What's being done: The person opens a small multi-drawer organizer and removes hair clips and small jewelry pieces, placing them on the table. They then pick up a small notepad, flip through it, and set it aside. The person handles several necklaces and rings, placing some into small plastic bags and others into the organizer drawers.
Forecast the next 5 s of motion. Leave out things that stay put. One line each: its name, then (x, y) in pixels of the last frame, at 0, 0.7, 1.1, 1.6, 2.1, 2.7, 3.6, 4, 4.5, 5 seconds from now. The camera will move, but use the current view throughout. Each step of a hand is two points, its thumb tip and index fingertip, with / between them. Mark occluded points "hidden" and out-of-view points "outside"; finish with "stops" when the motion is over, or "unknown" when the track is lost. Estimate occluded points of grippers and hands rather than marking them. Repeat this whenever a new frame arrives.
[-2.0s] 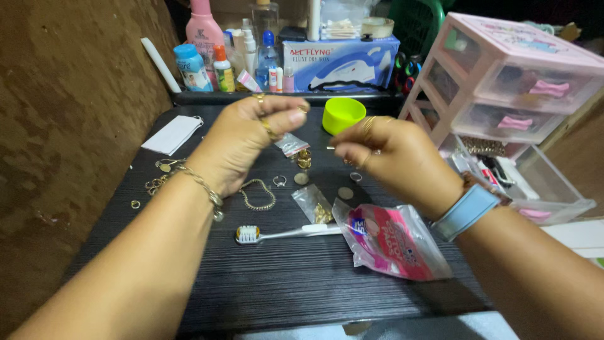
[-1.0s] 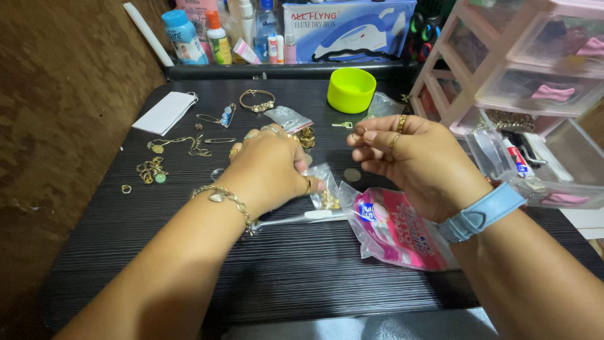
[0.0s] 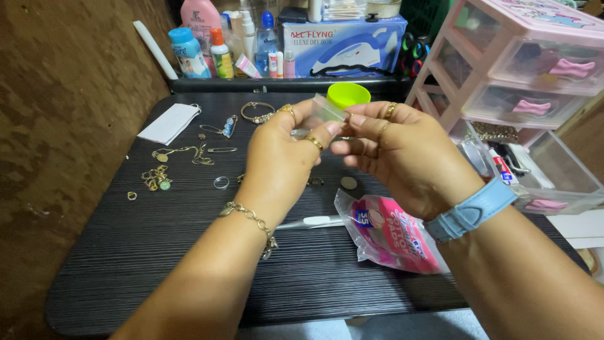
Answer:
small clear zip bag of gold jewelry: (322, 115) (329, 132) (332, 134) (333, 137) (331, 138) (337, 162) (355, 145) (371, 121) (320, 153) (320, 153)
left hand: (336, 127)/(324, 104) (349, 148)/(332, 118) (348, 147)/(329, 120) (346, 152)/(336, 126) (347, 151)/(341, 119) (347, 150)/(342, 140) (349, 139)/(340, 135) (303, 165)/(311, 144) (286, 159)/(289, 137) (300, 145)/(298, 122)
right hand: (358, 114)/(352, 112) (370, 102)/(363, 101) (357, 118)/(355, 111) (350, 126)/(344, 121) (357, 138)/(340, 127) (354, 148)/(354, 147) (367, 138)/(367, 139) (387, 125)/(390, 122) (354, 139)/(347, 134) (355, 160)/(356, 157)

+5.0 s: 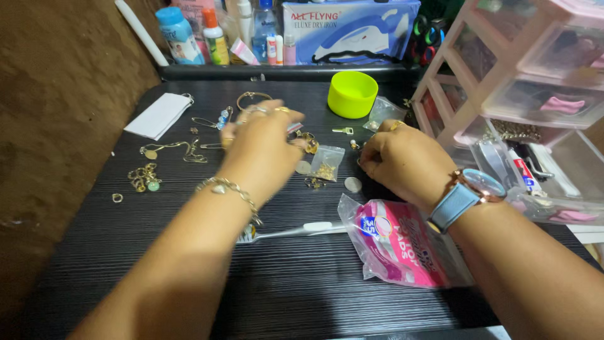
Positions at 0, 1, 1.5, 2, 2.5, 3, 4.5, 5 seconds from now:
thin silver ring: hidden (324, 154) (328, 161) (300, 129) (322, 122) (326, 107) (368, 110) (381, 109)
left hand: (303, 146)/(300, 120) (313, 167)/(308, 159) (321, 169)/(314, 162) (292, 130)/(296, 128) (302, 123)/(316, 121) (317, 112)/(328, 110) (350, 119)/(373, 120) (361, 113)/(385, 115)
right hand: (363, 163)/(365, 159) (340, 159)/(337, 157) (340, 163)/(336, 162) (292, 241)/(301, 230) (297, 234)/(306, 226) (296, 229)/(307, 220) (236, 246)/(233, 129) (251, 239)/(241, 128)

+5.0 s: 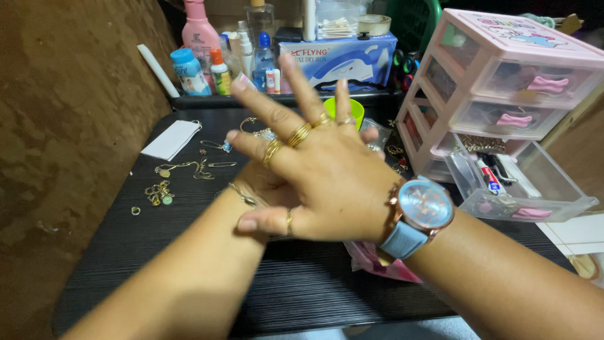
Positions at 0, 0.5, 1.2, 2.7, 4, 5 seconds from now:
thin gold chain necklace: hidden hidden hidden hidden (500, 131) (448, 138)
left hand: (338, 127)/(360, 128) (339, 122)/(366, 122) (337, 116)/(349, 110) (461, 156)/(484, 159) (503, 141)/(488, 144) (442, 113)/(455, 125)
right hand: (248, 233)/(238, 142) (245, 233)/(235, 146) (413, 152)/(409, 129) (504, 179)/(504, 172) (517, 135)/(509, 134) (487, 204)/(481, 200)

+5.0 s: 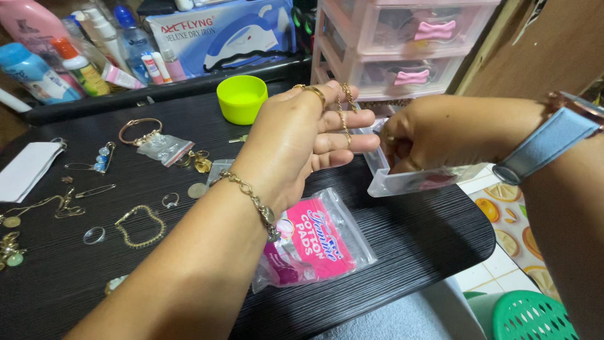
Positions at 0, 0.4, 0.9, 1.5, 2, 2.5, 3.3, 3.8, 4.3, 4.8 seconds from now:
thin gold chain necklace: (345, 113) (338, 113) (342, 112) (243, 77) (55, 157) (79, 205) (63, 202) (41, 186) (123, 182) (135, 205)
silver necklace with round pendant: hidden hidden hidden (305, 54) (106, 159) (131, 248) (162, 267) stops
left hand: (331, 85)/(352, 96) (308, 77)/(350, 95) (306, 78)/(343, 90) (245, 94)/(268, 52) (73, 187)/(65, 118) (98, 232)/(103, 186) (68, 225)/(67, 181) outside/(44, 147) outside/(30, 204) outside/(11, 207)
right hand: (402, 176)/(397, 171) (405, 172)/(401, 163) (395, 169)/(393, 160) (337, 4)/(318, 29) (201, 4)/(197, 26) (212, 125)/(208, 134) (155, 232)/(157, 222) (84, 217)/(108, 208) (201, 162)/(189, 172) (268, 133)/(258, 138)

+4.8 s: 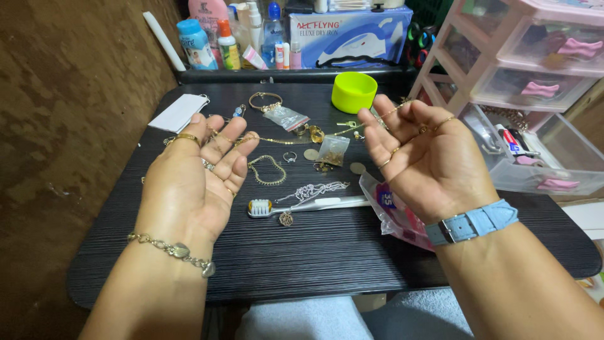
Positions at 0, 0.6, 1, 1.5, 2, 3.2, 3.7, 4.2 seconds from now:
thin gold chain necklace: (302, 141) (290, 136) (317, 124) (304, 110) (302, 161) (310, 118) (286, 98) (285, 99)
left hand: (197, 118)/(220, 122) (244, 108)/(273, 110) (221, 103)/(250, 118) (194, 103)/(199, 128) (212, 91)/(256, 103) (289, 49)/(298, 57) (185, 24)/(195, 32) (170, 35)/(186, 39)
right hand: (416, 107)/(408, 109) (331, 141)/(329, 147) (404, 88)/(404, 88) (421, 94)/(419, 102) (361, 140)/(362, 144) (320, 143)/(317, 142) (365, 118)/(364, 131) (375, 119)/(372, 127)

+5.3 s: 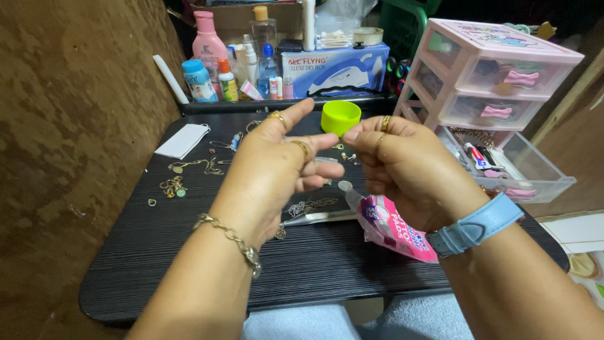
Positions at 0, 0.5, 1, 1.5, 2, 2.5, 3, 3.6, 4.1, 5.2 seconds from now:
thin gold chain necklace: (338, 144) (335, 176) (342, 216) (347, 218) (332, 231) (333, 251) (334, 239) (325, 241) (323, 240) (261, 114)
left hand: (307, 147)/(306, 108) (325, 163)/(329, 111) (327, 165)/(338, 113) (343, 163)/(336, 163) (328, 147)/(326, 151) (330, 139)/(331, 145) (335, 140)/(341, 146) (344, 142)/(351, 151) (339, 143)/(342, 153) (189, 60)/(190, 71)
right hand: (350, 136)/(356, 137) (344, 154)/(348, 163) (340, 168)/(341, 181) (355, 154)/(362, 165) (361, 143)/(354, 153) (359, 141)/(354, 137) (361, 131)/(355, 128) (362, 130)/(355, 132) (352, 141)/(346, 139) (307, 136)/(305, 136)

